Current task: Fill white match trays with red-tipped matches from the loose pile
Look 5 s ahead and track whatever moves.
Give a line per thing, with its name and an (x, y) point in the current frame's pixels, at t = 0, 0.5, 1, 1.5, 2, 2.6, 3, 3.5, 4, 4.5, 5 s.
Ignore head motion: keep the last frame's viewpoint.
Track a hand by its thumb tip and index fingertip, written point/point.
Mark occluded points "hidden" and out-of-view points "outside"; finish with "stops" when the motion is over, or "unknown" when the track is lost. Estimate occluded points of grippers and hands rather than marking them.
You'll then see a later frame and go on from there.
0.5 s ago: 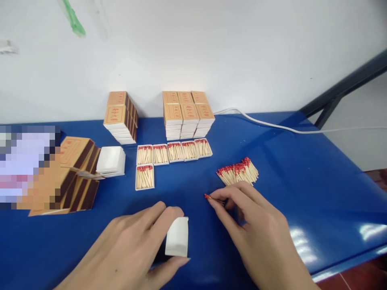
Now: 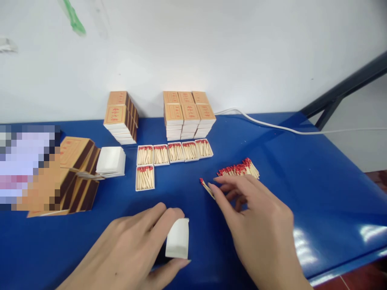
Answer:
small bunch of red-tipped matches: hidden (217, 181) (218, 184) (218, 184) (218, 185) (214, 191) stops
single red-tipped match: hidden hidden hidden hidden hidden hidden (221, 178) (220, 177) (220, 178) (214, 186) (214, 186)
left hand: (183, 240)/(182, 222) (178, 242)/(180, 221) (172, 248)/(182, 221) (172, 251)/(182, 223) (174, 247)/(182, 221) (173, 249)/(182, 222) (176, 247)/(182, 222) (180, 244)/(183, 221) (176, 248)/(183, 220) (178, 242)/(182, 221) (178, 244)/(182, 219)
right hand: (215, 182)/(214, 183) (226, 185)/(224, 185) (227, 187)/(226, 192) (230, 187)/(229, 193) (227, 181)/(225, 185) (228, 185)/(226, 185) (230, 185)/(226, 180) (229, 184)/(228, 180) (229, 184)/(228, 184) (227, 187)/(227, 186) (229, 187)/(229, 177)

